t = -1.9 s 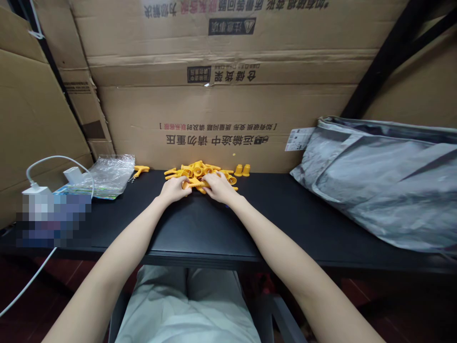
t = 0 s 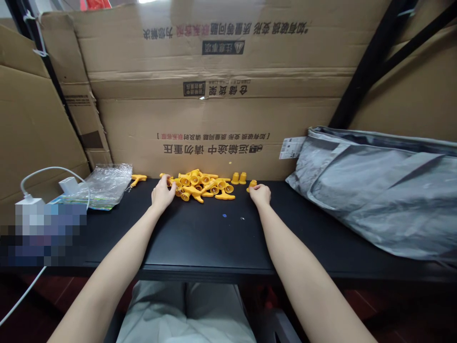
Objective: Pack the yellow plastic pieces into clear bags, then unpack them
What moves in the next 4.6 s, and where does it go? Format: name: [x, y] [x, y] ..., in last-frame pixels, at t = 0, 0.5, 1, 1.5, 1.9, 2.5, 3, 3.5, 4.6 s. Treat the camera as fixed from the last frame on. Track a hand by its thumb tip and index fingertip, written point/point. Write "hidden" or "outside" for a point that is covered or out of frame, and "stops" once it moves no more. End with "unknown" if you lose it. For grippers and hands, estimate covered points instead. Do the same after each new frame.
yellow T-handle corkscrew: [166, 179] [164, 176] [164, 176] [164, 178] [161, 176] [164, 179] [162, 180] [151, 175] [145, 176]
left hand: [174, 183]/[172, 178] [168, 186]/[168, 177] [168, 187]/[168, 179] [169, 187]/[168, 180] [167, 188]/[164, 174] [165, 186]/[167, 183] [164, 190]/[165, 181] [152, 183]/[154, 178] [146, 185]/[147, 181]
right hand: [251, 189]/[251, 189] [247, 189]/[246, 184] [245, 185]/[247, 183] [244, 186]/[244, 184] [242, 188]/[242, 187] [233, 194]/[233, 192] stops

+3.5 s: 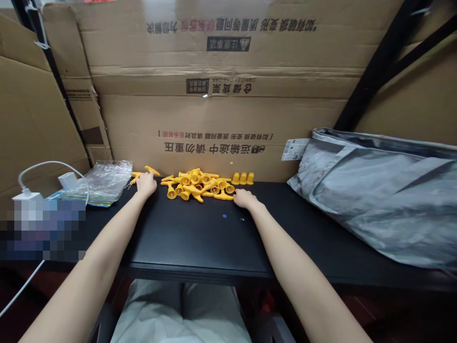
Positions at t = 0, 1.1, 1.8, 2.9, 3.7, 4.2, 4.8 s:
yellow T-handle corkscrew: hidden hidden hidden [198, 165] [187, 186] stops
yellow plastic cap: hidden hidden hidden [213, 174] [201, 186] stops
right hand: [234, 195]/[234, 194] [234, 195]/[235, 194] [235, 190]/[233, 186] [216, 180]/[213, 175] [203, 188]/[199, 184] [202, 190]/[198, 185] [202, 192]/[199, 186]

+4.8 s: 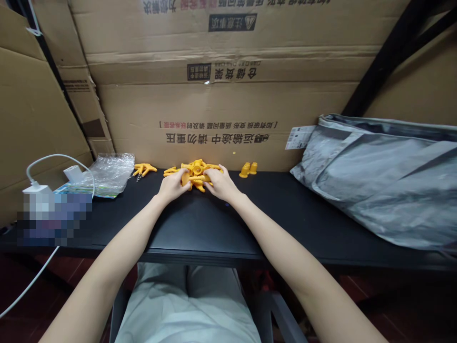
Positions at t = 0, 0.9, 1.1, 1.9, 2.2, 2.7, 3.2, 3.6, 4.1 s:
yellow T-handle corkscrew: [189, 178] [185, 176] [177, 175] [163, 165] [164, 165] [156, 166] [155, 167] stops
yellow plastic cap: [204, 178] [213, 172] [231, 166] [242, 174] [238, 172] [233, 168] stops
left hand: [189, 182]/[188, 173] [186, 181]/[184, 173] [181, 178]/[179, 173] [168, 171]/[169, 166] [167, 171]/[168, 166] [166, 171]/[160, 163] [165, 173]/[160, 165] [163, 173]/[159, 167] [162, 171]/[162, 169]
right hand: [205, 182]/[201, 176] [212, 177]/[210, 172] [227, 167]/[228, 165] [242, 181]/[241, 180] [240, 181]/[239, 177] [236, 178]/[238, 174] [235, 176]/[237, 173] [235, 176]/[233, 175] [234, 176]/[233, 175]

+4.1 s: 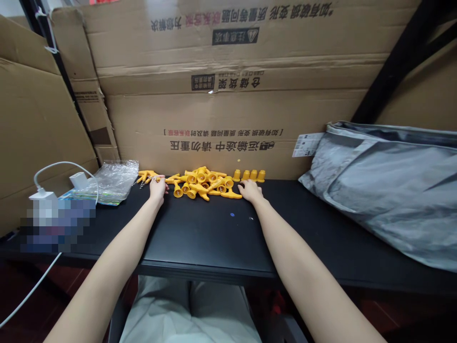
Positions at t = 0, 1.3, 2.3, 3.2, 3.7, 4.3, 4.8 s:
yellow T-handle corkscrew: hidden hidden hidden hidden [223, 172] [210, 159] [187, 181]
yellow plastic cap: hidden hidden hidden hidden [232, 173] [223, 166] [199, 181]
left hand: [165, 179]/[165, 176] [153, 181]/[154, 173] [156, 187]/[155, 182] unknown
right hand: [239, 185]/[238, 183] [240, 190]/[240, 186] [232, 183]/[231, 180] [230, 180]/[227, 178] [236, 176]/[230, 171] [229, 169]/[222, 162] [201, 184]/[192, 181]

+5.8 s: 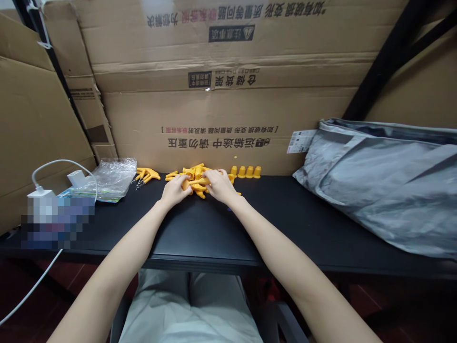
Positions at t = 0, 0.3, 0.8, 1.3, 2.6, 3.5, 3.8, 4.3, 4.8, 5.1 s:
yellow T-handle corkscrew: [188, 183] [187, 184] [187, 184] [185, 184] [176, 174] [167, 169] [158, 170] [154, 171] [161, 165] [155, 163]
yellow plastic cap: [203, 181] [201, 182] [202, 183] [204, 182] [249, 182] [236, 175] [230, 179] stops
left hand: [188, 187]/[190, 179] [188, 188]/[190, 181] [188, 188]/[190, 181] [187, 187]/[188, 181] [177, 181]/[179, 176] [171, 178]/[174, 169] [167, 177]/[163, 166] [164, 177]/[160, 168] [167, 177]/[168, 169] [160, 177]/[161, 167]
right hand: [207, 183]/[201, 179] [201, 186]/[200, 182] [202, 187]/[200, 182] [205, 185]/[202, 181] [248, 177]/[251, 179] [236, 185]/[234, 180] stops

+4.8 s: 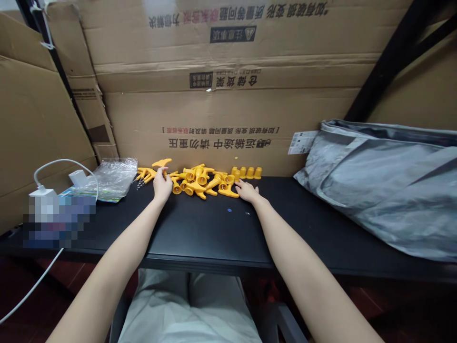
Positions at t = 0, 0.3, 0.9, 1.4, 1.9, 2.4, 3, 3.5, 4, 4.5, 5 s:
yellow corkscrew with cap: hidden hidden hidden hidden hidden [227, 188] [224, 173] [192, 176] [194, 182] stops
left hand: [167, 177]/[168, 169] [160, 177]/[162, 167] [155, 181]/[158, 174] [157, 183]/[159, 176] [157, 181]/[159, 180] [159, 180]/[162, 178] [174, 178]/[176, 171] [182, 180]/[185, 168] [183, 184]/[186, 176] stops
right hand: [236, 186]/[232, 183] [237, 186]/[233, 182] [237, 186]/[233, 183] [237, 186]/[233, 182] [238, 182]/[234, 180] [227, 184]/[226, 176] [228, 180]/[228, 173] [208, 182]/[197, 177] [200, 187]/[197, 183] stops

